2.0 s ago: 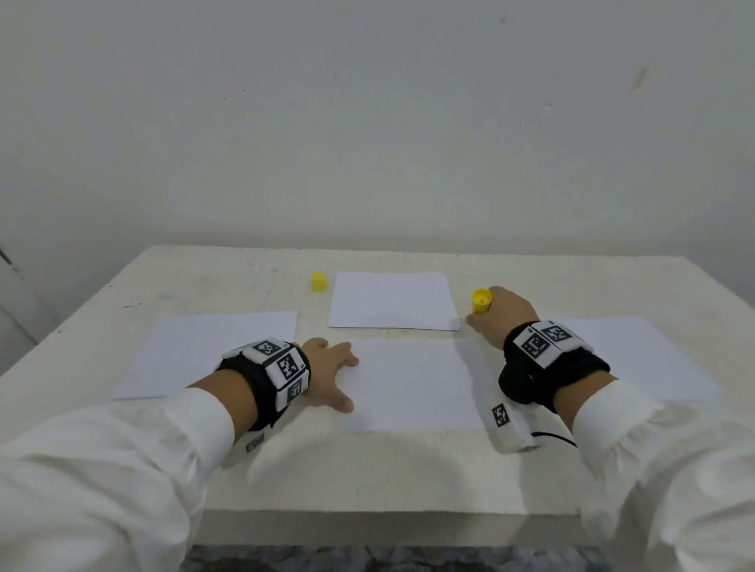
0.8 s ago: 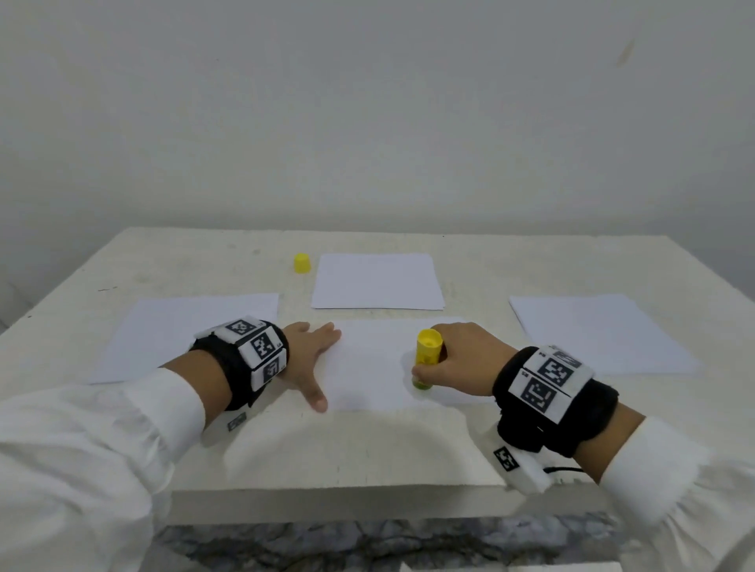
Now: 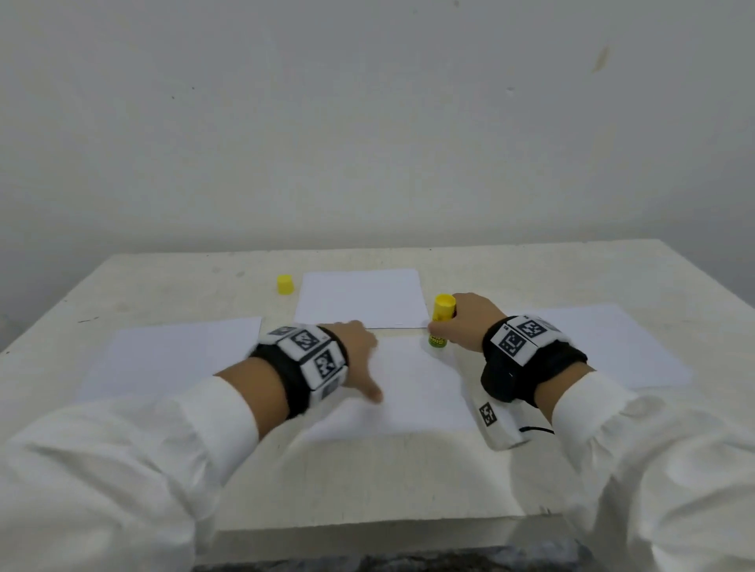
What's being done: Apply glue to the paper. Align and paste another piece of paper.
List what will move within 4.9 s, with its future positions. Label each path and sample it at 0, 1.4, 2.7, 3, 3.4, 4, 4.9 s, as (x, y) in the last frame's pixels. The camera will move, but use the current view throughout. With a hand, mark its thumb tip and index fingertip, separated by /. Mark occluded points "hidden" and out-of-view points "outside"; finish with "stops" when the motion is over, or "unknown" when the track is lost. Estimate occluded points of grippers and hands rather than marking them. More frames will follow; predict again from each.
yellow glue stick: (442, 320) (475, 305) (475, 311) stops
white paper sheet: (171, 356) (171, 356) (171, 356) (171, 356) (171, 356) (136, 356) (367, 366)
left hand: (384, 402)/(370, 346) (423, 409)/(415, 355) (272, 363)/(283, 352) (202, 359)/(206, 346) (135, 386)/(138, 359) (134, 389)/(133, 366) (309, 399)/(316, 386)
right hand: (430, 327)/(448, 326) (476, 310)/(488, 326) (455, 327)/(477, 331) (364, 351)/(393, 354) (208, 393)/(246, 318) (192, 375)/(219, 355) (432, 389)/(455, 377)

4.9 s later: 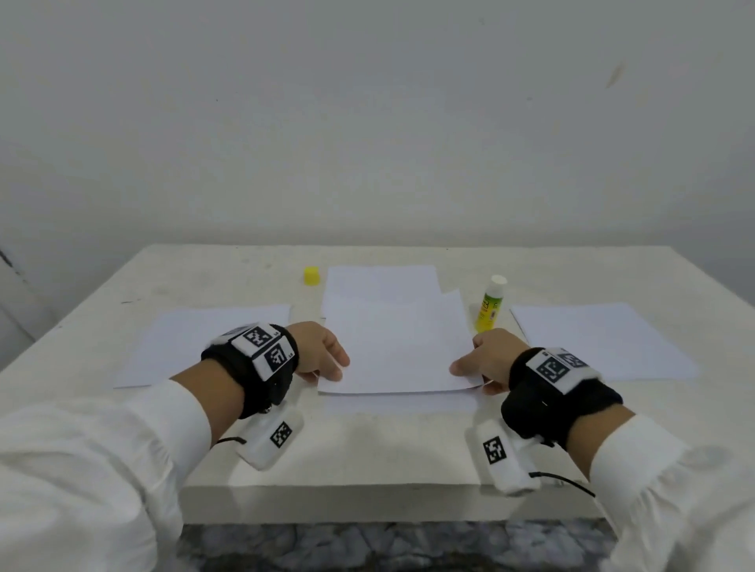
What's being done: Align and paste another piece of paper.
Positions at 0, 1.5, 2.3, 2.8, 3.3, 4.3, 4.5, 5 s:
white paper sheet: (398, 343) (400, 365) (407, 364) (404, 365) (403, 366) (400, 370) (388, 369) (388, 369)
left hand: (338, 377)/(345, 365) (335, 401)/(342, 392) (336, 403)/(342, 392) (336, 404)/(342, 393) (335, 403)/(342, 392) (332, 404)/(341, 352) (334, 405)/(344, 345) (336, 405)/(344, 344)
right hand: (453, 371)/(476, 360) (458, 391)/(478, 384) (474, 393)/(481, 382) (473, 394)/(479, 381) (473, 394)/(482, 382) (463, 396)/(459, 334) (406, 402)/(408, 358) (445, 404)/(440, 337)

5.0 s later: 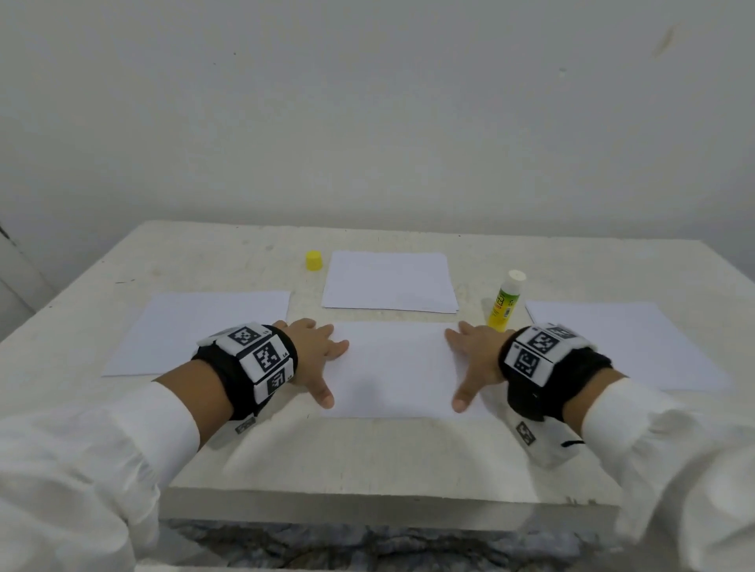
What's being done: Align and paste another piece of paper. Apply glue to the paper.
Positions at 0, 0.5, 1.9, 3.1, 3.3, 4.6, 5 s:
white paper sheet: (395, 369) (395, 369) (395, 369) (385, 305) (389, 276) stops
left hand: (335, 403)/(345, 337) (454, 417)/(452, 328) (337, 413)/(341, 327) (312, 313)/(327, 302) (334, 290)/(336, 268) (470, 356)/(436, 351) (605, 356)/(579, 336)
right hand: (451, 408)/(449, 334) (454, 408)/(452, 338) (434, 413)/(415, 327) (445, 334)/(445, 315) (444, 287)/(444, 283) (525, 363)/(554, 370) (658, 389)/(660, 378)

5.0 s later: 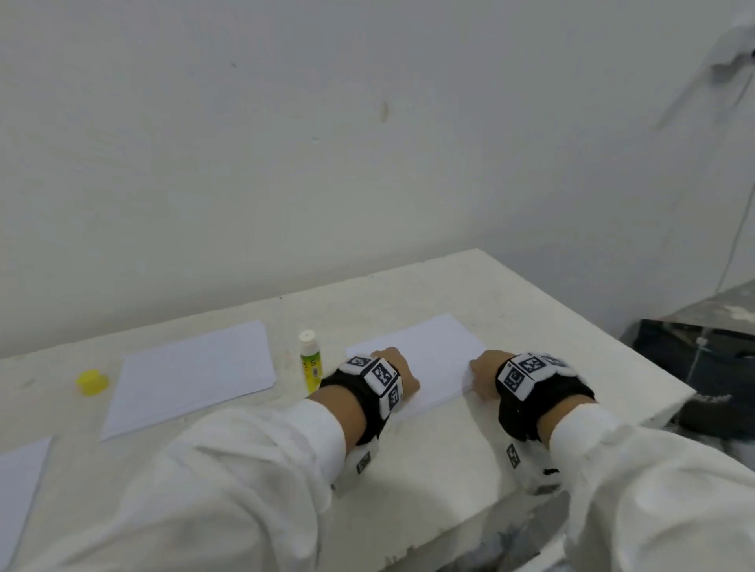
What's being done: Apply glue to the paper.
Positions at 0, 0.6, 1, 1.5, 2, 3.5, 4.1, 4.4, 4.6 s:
yellow glue stick: (311, 361) (311, 361) (311, 361) (311, 361) (311, 361) (73, 445) (236, 389) (172, 403) (70, 463)
white paper sheet: (427, 360) (427, 360) (427, 360) (431, 347) (416, 426) outside stops
left hand: (413, 381)/(394, 367) (410, 389)/(379, 375) (416, 386)/(370, 347) (428, 345)/(382, 303) (352, 438)/(352, 436) (137, 545)/(118, 512) (127, 563)/(133, 484) (121, 569)/(120, 454) outside/(119, 457)
right hand: (477, 385)/(479, 373) (483, 374)/(483, 368) (482, 377)/(481, 381) (480, 376)/(481, 379) (454, 365)/(460, 352) (72, 450)/(108, 434) (232, 391)/(257, 386) (176, 404)/(197, 399) (78, 467)/(107, 466)

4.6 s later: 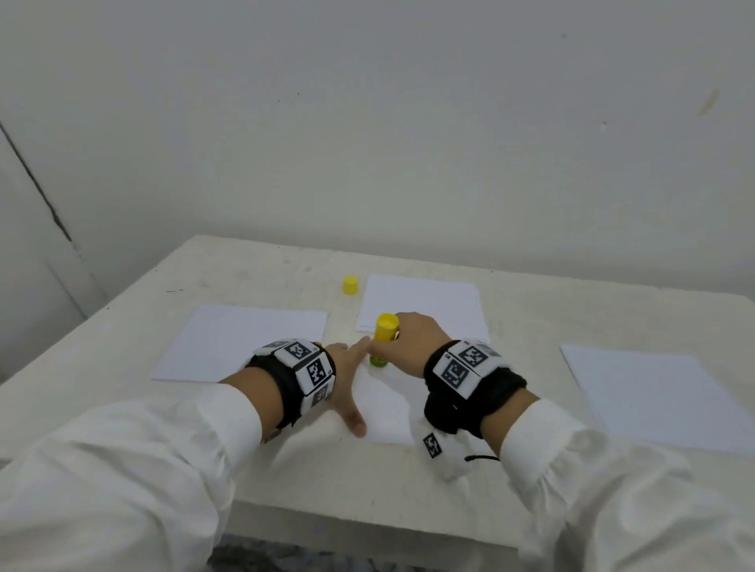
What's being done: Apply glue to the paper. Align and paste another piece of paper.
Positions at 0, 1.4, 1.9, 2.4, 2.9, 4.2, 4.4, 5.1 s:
yellow glue stick: (383, 339) (507, 342) (503, 343) (531, 402) (558, 328) (552, 343) stops
left hand: (362, 436)/(367, 348) (360, 438)/(384, 356) (480, 428)/(471, 363) (481, 430)/(471, 362) (477, 427)/(469, 377) (401, 377)/(400, 378) (314, 354)/(279, 355) (205, 361)/(195, 345)
right hand: (368, 343)/(388, 351) (488, 342)/(510, 355) (485, 347)/(510, 352) (511, 408)/(537, 413) (562, 315)/(552, 346) (487, 375)/(504, 383) (377, 354)/(390, 358) (280, 368)/(316, 333)

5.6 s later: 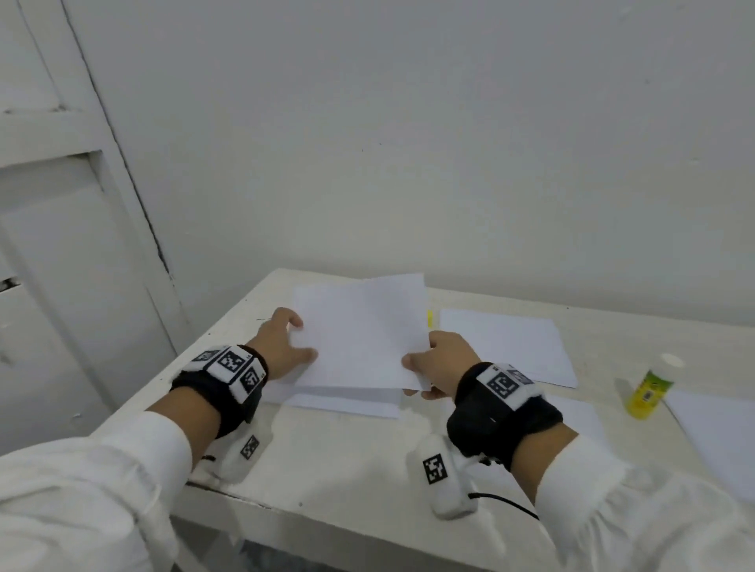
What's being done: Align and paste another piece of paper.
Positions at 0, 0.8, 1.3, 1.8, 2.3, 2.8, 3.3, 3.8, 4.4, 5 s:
white paper sheet: (357, 335) (526, 427) (526, 432) (525, 435) (528, 434) (530, 433) (531, 435) (530, 434) (515, 435) (515, 435)
left hand: (314, 352)/(300, 329) (454, 434)/(462, 421) (451, 442)/(463, 429) (449, 446)/(456, 435) (446, 447)/(454, 436) (447, 448)/(456, 436) (447, 447)/(456, 437) (446, 448)/(455, 437) (447, 451)/(448, 396) (448, 453)/(450, 393)
right hand: (405, 360)/(408, 358) (597, 478)/(622, 468) (602, 484)/(620, 469) (601, 484)/(622, 468) (616, 481)/(621, 473) (616, 485)/(612, 468) (616, 487)/(615, 472) (615, 487)/(611, 469) (541, 481)/(541, 434) (585, 495)/(574, 400)

